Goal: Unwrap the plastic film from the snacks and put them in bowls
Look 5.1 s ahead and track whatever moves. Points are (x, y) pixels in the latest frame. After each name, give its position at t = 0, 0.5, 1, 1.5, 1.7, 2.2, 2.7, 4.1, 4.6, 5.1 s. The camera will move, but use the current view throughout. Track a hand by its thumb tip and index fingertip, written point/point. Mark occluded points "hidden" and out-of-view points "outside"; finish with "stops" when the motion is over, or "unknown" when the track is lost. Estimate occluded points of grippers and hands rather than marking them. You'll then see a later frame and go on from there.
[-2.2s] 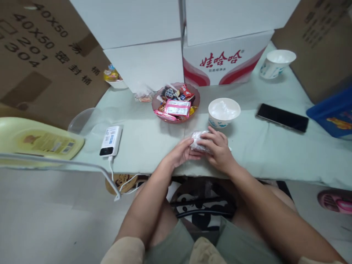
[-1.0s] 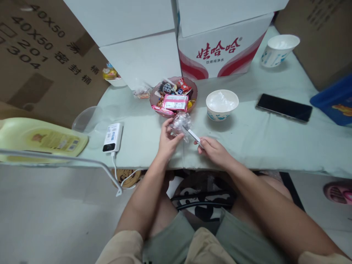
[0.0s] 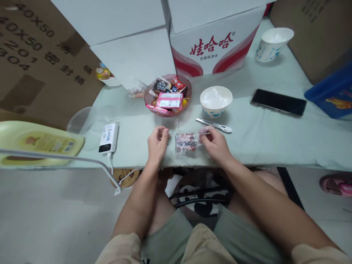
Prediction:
brown cookie packet: (186, 142) (186, 136) (178, 135) (188, 139) (189, 139) (192, 138) (196, 133) (203, 133) (200, 97) (163, 88)
clear plastic film: (186, 143) (187, 135) (182, 132) (185, 140) (187, 139) (190, 138) (189, 145) (150, 132) (171, 136) (163, 132)
left hand: (171, 131)/(171, 132) (168, 130)/(168, 131) (173, 141)/(171, 136) (180, 139)/(177, 140) (184, 142)/(181, 142) (189, 150)/(186, 137) (174, 139)/(173, 140) (121, 135)/(123, 138) (159, 139)/(159, 144) (155, 143)/(154, 145)
right hand: (199, 136)/(198, 135) (206, 131)/(207, 124) (199, 139)/(197, 135) (190, 141)/(195, 127) (190, 141)/(194, 127) (194, 139)/(198, 125) (202, 136)/(200, 124) (199, 142)/(200, 126) (188, 108)/(191, 89) (171, 97)/(166, 86)

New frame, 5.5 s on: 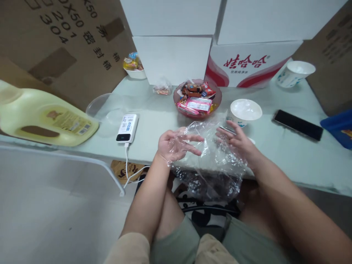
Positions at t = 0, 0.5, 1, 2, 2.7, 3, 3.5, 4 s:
clear plastic film: (212, 158) (214, 149) (207, 148) (206, 147) (207, 151) (211, 144) (210, 153) (220, 171)
left hand: (180, 132)/(184, 138) (191, 140)/(182, 124) (187, 129)/(171, 112) (181, 143)/(177, 129) (184, 130)/(175, 132) (187, 124)/(179, 122) (187, 144)/(186, 124) (198, 149)/(199, 132)
right hand: (227, 138)/(226, 123) (242, 140)/(246, 128) (235, 144)/(230, 140) (236, 145)/(232, 138) (234, 153)/(243, 147) (241, 142)/(240, 132) (257, 140)/(248, 138) (219, 159)/(216, 159)

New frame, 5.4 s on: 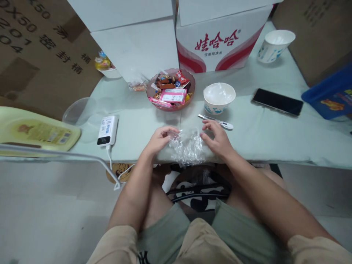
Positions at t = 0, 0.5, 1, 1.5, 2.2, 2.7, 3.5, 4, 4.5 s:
clear plastic film: (189, 146) (195, 150) (189, 139) (189, 138) (192, 128) (191, 131) (181, 67) (221, 100) hidden
left hand: (177, 136)/(178, 135) (173, 141)/(176, 122) (175, 128)/(176, 122) (182, 136)/(180, 131) (178, 133)/(173, 121) (194, 133)/(192, 125) (187, 70)/(183, 68) (219, 102)/(222, 104) unknown
right hand: (199, 135)/(199, 131) (199, 134)/(203, 118) (197, 131)/(198, 132) (198, 133)/(196, 130) (203, 130)/(207, 122) (191, 138)/(193, 138) (187, 131)/(182, 126) (184, 136)/(179, 137) (181, 138)/(175, 141)

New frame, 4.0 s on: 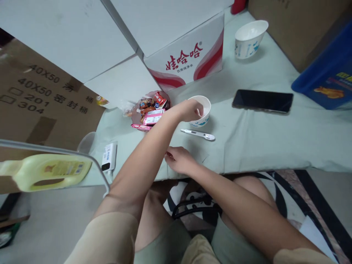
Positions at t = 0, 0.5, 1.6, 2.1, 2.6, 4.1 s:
white utility knife: (199, 134) (199, 134) (199, 134) (199, 134) (199, 134) (173, 156)
cream and red snack packet: (128, 113) (128, 113) (132, 110) (101, 127) (170, 145) (140, 140)
clear plastic film: (127, 109) (127, 109) (131, 109) (97, 126) (165, 144) (138, 140)
right hand: (166, 157)/(162, 158) (164, 159)/(160, 162) (165, 165)/(162, 166) (165, 163)/(163, 160) (167, 153)/(163, 137) (179, 159)/(175, 154)

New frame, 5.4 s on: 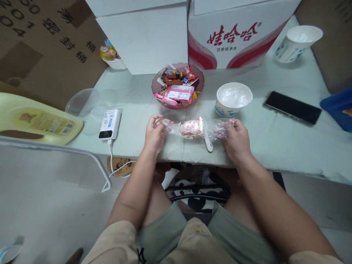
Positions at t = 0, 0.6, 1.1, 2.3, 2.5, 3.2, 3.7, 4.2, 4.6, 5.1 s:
cream and red snack packet: (191, 128) (190, 135) (189, 136) (184, 151) (197, 139) (226, 123) (234, 128) (201, 79) (197, 86) (192, 90)
clear plastic film: (193, 128) (195, 132) (188, 135) (191, 132) (184, 135) (183, 138) (185, 140) (179, 142) (178, 142) (176, 146)
left hand: (168, 125)/(163, 120) (176, 130)/(175, 134) (158, 115)/(158, 123) (155, 115)/(156, 118) (154, 116)/(154, 119) (152, 114)/(151, 119) (152, 114)/(152, 118) (151, 111)/(151, 116) (151, 111)/(150, 116) (155, 110)/(157, 118)
right hand: (222, 124)/(226, 126) (220, 139)/(218, 137) (201, 145)/(198, 147) (191, 153)/(185, 145) (198, 144)/(200, 135) (222, 133)/(227, 113) (221, 134)/(233, 123) (197, 76)/(207, 56) (192, 83)/(197, 75) (190, 124)/(185, 121)

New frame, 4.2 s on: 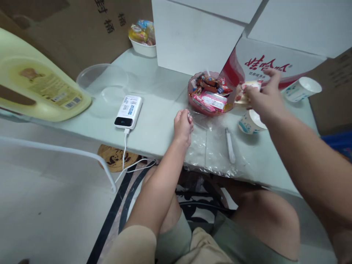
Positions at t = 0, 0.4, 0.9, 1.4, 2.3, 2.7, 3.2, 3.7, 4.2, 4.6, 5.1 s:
cream and red snack packet: (244, 94) (231, 98) (226, 100) stops
clear plastic film: (212, 147) (212, 146) (207, 150) (203, 144) (208, 141) (207, 141) (215, 143) (215, 133) (210, 138) (209, 139) (206, 140)
left hand: (188, 110)/(187, 115) (188, 109)/(187, 114) (193, 110)/(193, 118) (178, 116)/(171, 108) (180, 136)/(178, 131) (183, 138)/(177, 140) (185, 154)/(184, 147) (183, 122)/(173, 124) (176, 117)/(170, 120) (180, 131)/(172, 114) (179, 128)/(175, 115)
right hand: (243, 90)/(257, 77) (229, 94)/(234, 89) (227, 132)/(221, 128) (212, 165)/(213, 147) (222, 167)/(213, 160) (222, 177)/(219, 158) (243, 154)/(236, 156) (246, 150)/(246, 137) (246, 141)/(242, 146) (239, 145)/(245, 132) (235, 148)/(229, 143)

